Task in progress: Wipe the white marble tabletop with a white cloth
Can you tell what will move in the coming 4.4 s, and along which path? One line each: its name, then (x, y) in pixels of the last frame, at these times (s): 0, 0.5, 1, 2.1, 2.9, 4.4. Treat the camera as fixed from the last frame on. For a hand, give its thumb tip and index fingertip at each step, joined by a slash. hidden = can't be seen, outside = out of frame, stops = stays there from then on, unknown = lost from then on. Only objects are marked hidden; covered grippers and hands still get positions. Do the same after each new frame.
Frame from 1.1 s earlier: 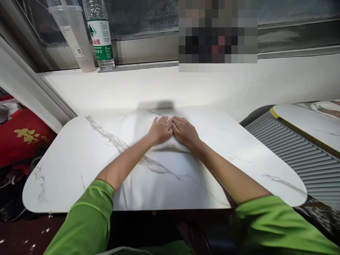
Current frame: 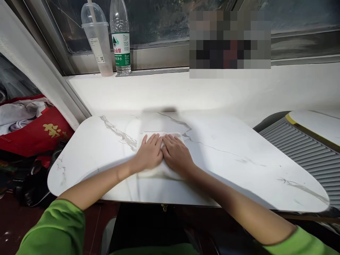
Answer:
white cloth: (161, 154) (156, 125) (147, 151) (139, 173) (132, 137) (130, 159)
left hand: (161, 149)/(162, 138) (155, 120)/(158, 115) (146, 151)/(149, 140) (139, 170)/(141, 154) (130, 133)/(133, 126) (128, 155)/(128, 141)
right hand: (165, 145)/(160, 138) (160, 119)/(156, 118) (150, 148)/(149, 140) (143, 166)/(141, 153) (133, 131)/(132, 125) (129, 151)/(126, 141)

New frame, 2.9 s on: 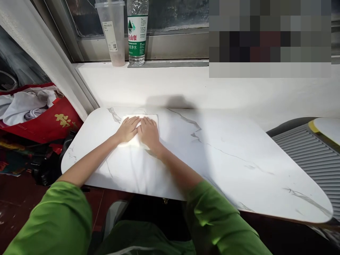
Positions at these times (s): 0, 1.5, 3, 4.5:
white cloth: (139, 131) (135, 152) (214, 157) (169, 153)
left hand: (137, 128)/(141, 120) (135, 150)/(136, 136) (220, 154)/(218, 140) (169, 149)/(170, 137)
right hand: (141, 126)/(140, 120) (136, 146)/(134, 136) (224, 152)/(214, 140) (173, 147)/(167, 136)

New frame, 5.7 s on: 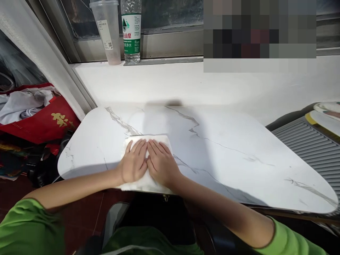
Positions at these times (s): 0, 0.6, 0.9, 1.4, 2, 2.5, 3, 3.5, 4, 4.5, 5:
white cloth: (147, 164) (140, 120) (126, 140) (93, 145) (115, 123) (134, 164) (148, 119) (169, 152) (207, 140) (201, 120) (183, 169)
left hand: (145, 158)/(148, 144) (139, 118)/(142, 112) (125, 139)/(129, 128) (95, 143)/(100, 131) (114, 121)/(118, 114) (132, 160)/(135, 145) (146, 116)/(148, 109) (171, 149)/(170, 135) (211, 138)/(208, 126) (201, 116)/(200, 109) (185, 165)/(185, 148)
right hand: (149, 156)/(145, 143) (143, 117)/(141, 112) (126, 138)/(128, 127) (94, 142)/(99, 130) (116, 119)/(117, 114) (135, 159)/(133, 145) (149, 115)/(147, 110) (174, 148)/(167, 136) (213, 137)/(204, 126) (205, 116)/(199, 110) (188, 164)/(183, 148)

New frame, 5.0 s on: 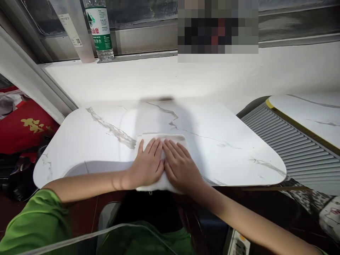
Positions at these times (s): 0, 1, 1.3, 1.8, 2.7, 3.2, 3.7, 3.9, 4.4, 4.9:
white cloth: (162, 162) (150, 123) (138, 162) (125, 124) (105, 169) (108, 119) (88, 140) (68, 162) (76, 130) (87, 121)
left hand: (163, 158)/(164, 142) (149, 121)/(151, 113) (138, 157)/(140, 142) (123, 123)/(127, 114) (102, 164)/(105, 148) (105, 114)/(109, 109) (85, 136)/(92, 127) (66, 155)/(74, 142) (74, 126)/(79, 119) (82, 119)/(87, 113)
right hand: (166, 158)/(162, 143) (152, 121)/(150, 113) (140, 158)/(138, 143) (126, 122)/(125, 115) (107, 162)/(102, 150) (107, 115)/(109, 109) (86, 139)/(91, 126) (65, 160)/(71, 144) (74, 128)/(78, 120) (84, 119)/(86, 113)

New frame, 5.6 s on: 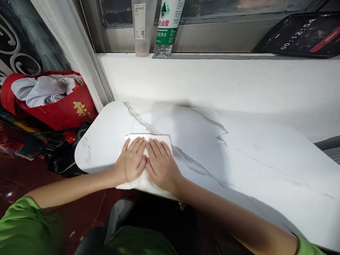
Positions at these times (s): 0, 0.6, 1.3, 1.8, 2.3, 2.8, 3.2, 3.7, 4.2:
white cloth: (146, 163) (161, 116) (190, 176) (187, 124) (200, 175) (232, 159) (211, 122) (204, 149) (185, 160)
left hand: (144, 155)/(147, 142) (158, 111)/(161, 107) (191, 167)/(193, 152) (186, 117)/(187, 112) (205, 167)/(202, 151) (239, 155)/(239, 143) (213, 117)/(213, 110) (206, 146)/(207, 135) (187, 153)/(188, 141)
right hand: (147, 157)/(145, 142) (163, 113)/(159, 107) (194, 170)/(186, 152) (191, 119)/(187, 114) (211, 171)/(204, 154) (243, 155)/(233, 143) (217, 118)/(209, 113) (208, 147)/(208, 135) (189, 155)/(186, 140)

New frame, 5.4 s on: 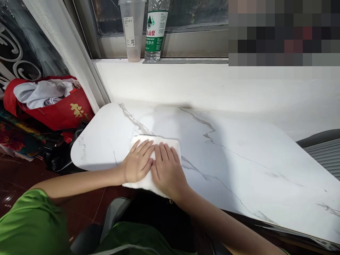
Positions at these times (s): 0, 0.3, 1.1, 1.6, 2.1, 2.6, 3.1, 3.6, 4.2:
white cloth: (153, 164) (151, 147) (146, 127) (103, 161) (113, 119) (125, 118) (149, 163) (159, 119) (175, 137)
left hand: (153, 158)/(156, 145) (148, 143)/(152, 133) (145, 124)/(148, 117) (102, 157)/(108, 141) (113, 113)/(117, 110) (125, 113)/(128, 108) (148, 155)/(155, 141) (158, 115)/(160, 109) (174, 131)/(177, 120)
right hand: (154, 159)/(155, 145) (151, 144)/(151, 133) (147, 126)/(149, 117) (100, 160)/(106, 143) (111, 119)/(116, 111) (125, 117)/(127, 109) (150, 161)/(149, 145) (162, 117)/(160, 110) (177, 133)/(175, 124)

